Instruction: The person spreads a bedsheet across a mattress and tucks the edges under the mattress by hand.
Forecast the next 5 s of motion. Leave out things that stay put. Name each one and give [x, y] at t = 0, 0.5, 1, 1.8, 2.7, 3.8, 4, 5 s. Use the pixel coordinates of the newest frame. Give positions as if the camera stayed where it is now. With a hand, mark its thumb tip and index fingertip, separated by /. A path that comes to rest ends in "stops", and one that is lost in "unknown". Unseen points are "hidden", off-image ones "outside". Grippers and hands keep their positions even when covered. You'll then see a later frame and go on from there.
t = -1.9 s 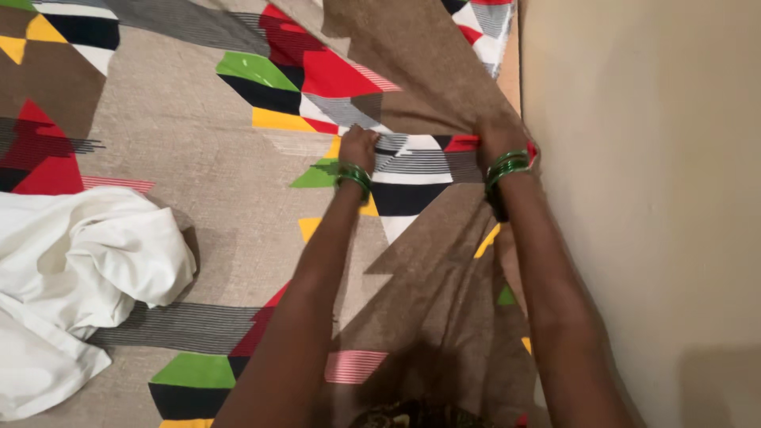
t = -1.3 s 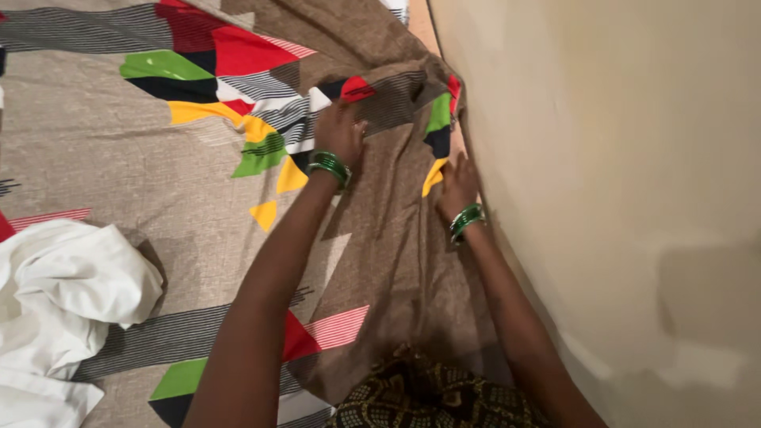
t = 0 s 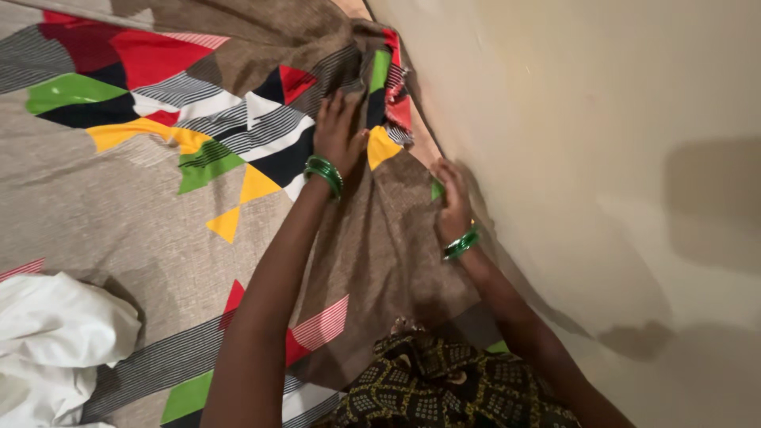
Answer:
brown bedsheet with colorful geometric pattern: [240, 204] [230, 191] [206, 209] [220, 219] [234, 215] [230, 218] [236, 219] [240, 225]
left hand: [365, 132]/[355, 97] [356, 123]/[347, 119] [352, 118]/[338, 114] [362, 133]/[350, 115] [366, 104]/[363, 114] [407, 138]/[404, 136] [422, 203]/[427, 189] [422, 195]/[424, 187]
right hand: [450, 198]/[436, 166] [434, 208]/[421, 183] [430, 220]/[409, 204] [399, 276]/[384, 260] [450, 279]/[440, 237] [451, 287]/[459, 250] [464, 279]/[463, 256] [434, 263]/[434, 224]

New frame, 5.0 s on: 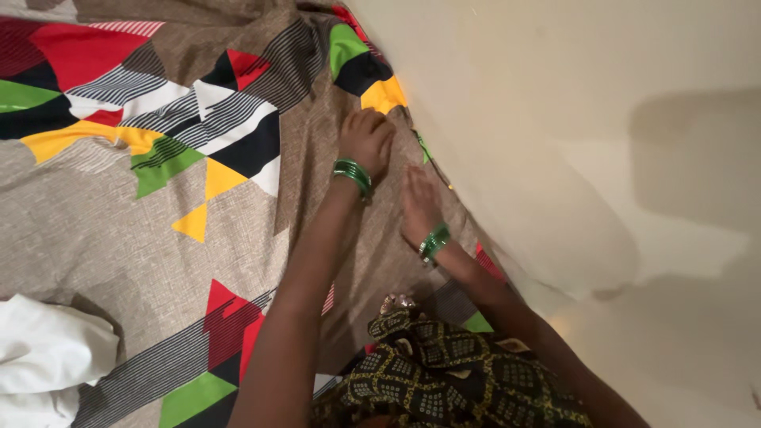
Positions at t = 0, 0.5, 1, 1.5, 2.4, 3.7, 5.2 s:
brown bedsheet with colorful geometric pattern: [206, 201] [209, 200] [218, 187] [216, 197] [208, 192] [225, 208] [82, 152]
left hand: [391, 137]/[391, 129] [387, 115]/[386, 101] [285, 22]/outside [297, 9]/outside outside [196, 230]/[167, 222] [16, 146]/outside
right hand: [414, 206]/[407, 165] [390, 137]/[394, 102] [372, 142]/[355, 96] [372, 154]/[354, 108] [372, 154]/[351, 107] [377, 149]/[358, 109] [138, 102]/[88, 78]

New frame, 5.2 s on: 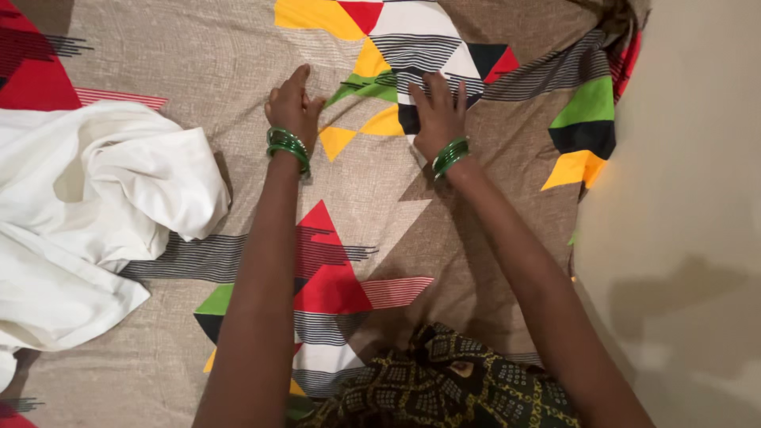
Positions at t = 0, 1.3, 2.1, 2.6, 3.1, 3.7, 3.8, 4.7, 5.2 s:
brown bedsheet with colorful geometric pattern: [358, 132] [361, 172] [365, 179] [353, 176] [356, 178] [356, 181] [356, 185] [365, 189] [362, 191]
left hand: [326, 99]/[310, 69] [300, 99]/[288, 103] [348, 95]/[332, 94] [311, 79]/[298, 80] [400, 237]/[379, 206] [404, 242]/[388, 210] [402, 246]/[387, 212] [412, 234]/[401, 198] [449, 185]/[429, 132]
right hand: [426, 125]/[413, 85] [515, 195]/[532, 148] [535, 196]/[558, 150] [531, 201]/[555, 154] [534, 195]/[555, 148] [461, 258]/[449, 218] [474, 251]/[466, 215] [507, 251]/[526, 209] [500, 187]/[515, 138]

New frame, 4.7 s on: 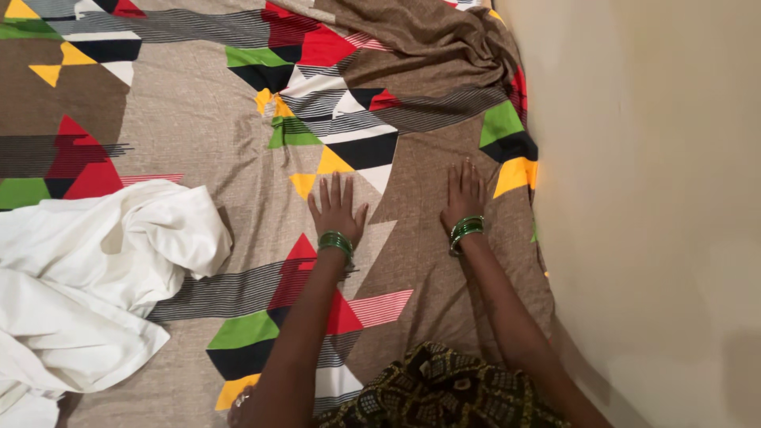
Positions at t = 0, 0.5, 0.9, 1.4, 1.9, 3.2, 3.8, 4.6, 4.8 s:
brown bedsheet with colorful geometric pattern: [316, 175] [314, 178] [310, 171] [316, 190] [312, 197] [317, 205] [286, 170] [306, 148] [311, 158]
left hand: [365, 205]/[349, 176] [387, 159]/[361, 121] [387, 179]/[361, 119] [391, 195]/[361, 136] [387, 207]/[361, 146] [392, 199]/[359, 144] [404, 130]/[416, 87] [450, 47]/[483, 37] [458, 46]/[494, 34]
right hand: [451, 206]/[455, 164] [430, 153]/[429, 109] [426, 156]/[428, 110] [425, 177]/[424, 133] [416, 187]/[420, 148] [422, 171]/[421, 132] [468, 145]/[476, 113] [465, 148]/[479, 132] [457, 185]/[478, 145]

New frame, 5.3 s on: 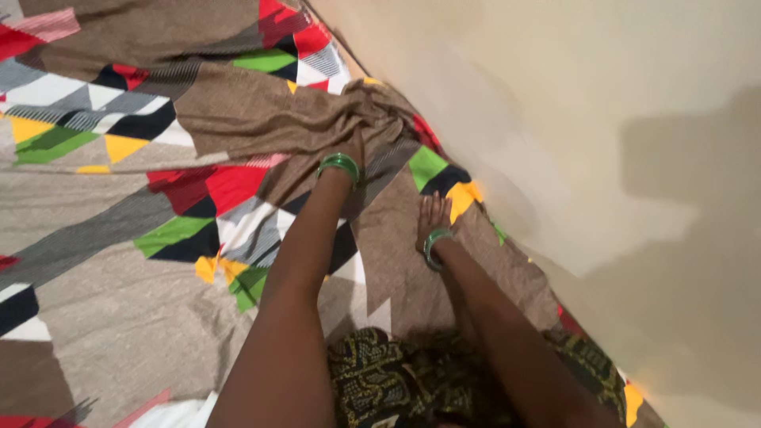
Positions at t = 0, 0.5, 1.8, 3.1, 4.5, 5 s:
brown bedsheet with colorful geometric pattern: [297, 297] [298, 302] [316, 266] [292, 261] [293, 245] [304, 244]
left hand: [358, 157]/[354, 127] [367, 142]/[364, 137] [421, 149]/[419, 137] [376, 154]/[356, 148] [349, 42]/[346, 57] [398, 26]/[399, 39]
right hand: [417, 231]/[425, 200] [421, 234]/[427, 198] [419, 233]/[430, 191] [424, 229]/[422, 226] [485, 202]/[471, 202] [507, 202]/[502, 181]

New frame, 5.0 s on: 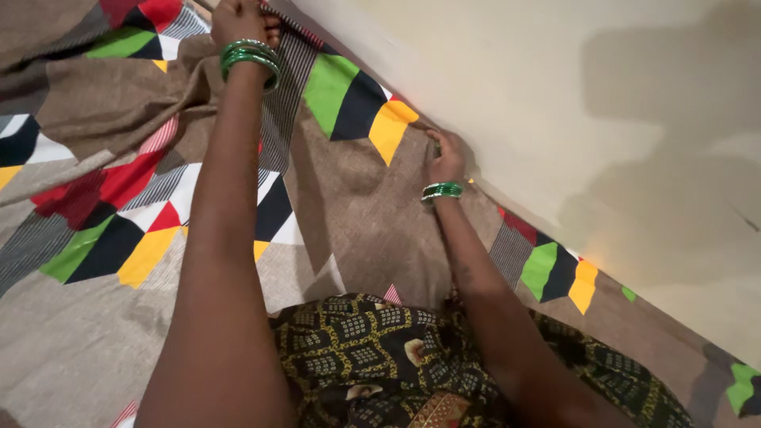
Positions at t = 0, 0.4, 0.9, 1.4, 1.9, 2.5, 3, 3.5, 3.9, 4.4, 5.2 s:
brown bedsheet with colorful geometric pattern: [246, 273] [248, 275] [255, 261] [250, 256] [252, 258] [251, 268] [248, 267] [244, 273] [250, 277] [241, 275] [220, 285]
left hand: outside/[260, 5] [276, 10]/[281, 18] [299, 32]/[293, 31] [305, 43]/[293, 29] [347, 131]/[345, 98] [356, 123]/[345, 98] [346, 127]/[355, 97] [366, 137]/[363, 114] [370, 134]/[364, 111] [371, 157]/[377, 134] [386, 190]/[393, 158]
right hand: [442, 153]/[431, 133] [427, 164]/[427, 132] [424, 158]/[426, 132] [411, 185]/[399, 161] [431, 175]/[440, 141] [439, 163]/[429, 150] [414, 174]/[409, 142] [403, 170]/[399, 136] [407, 165]/[400, 136] [429, 193]/[423, 186] [423, 206]/[436, 176]

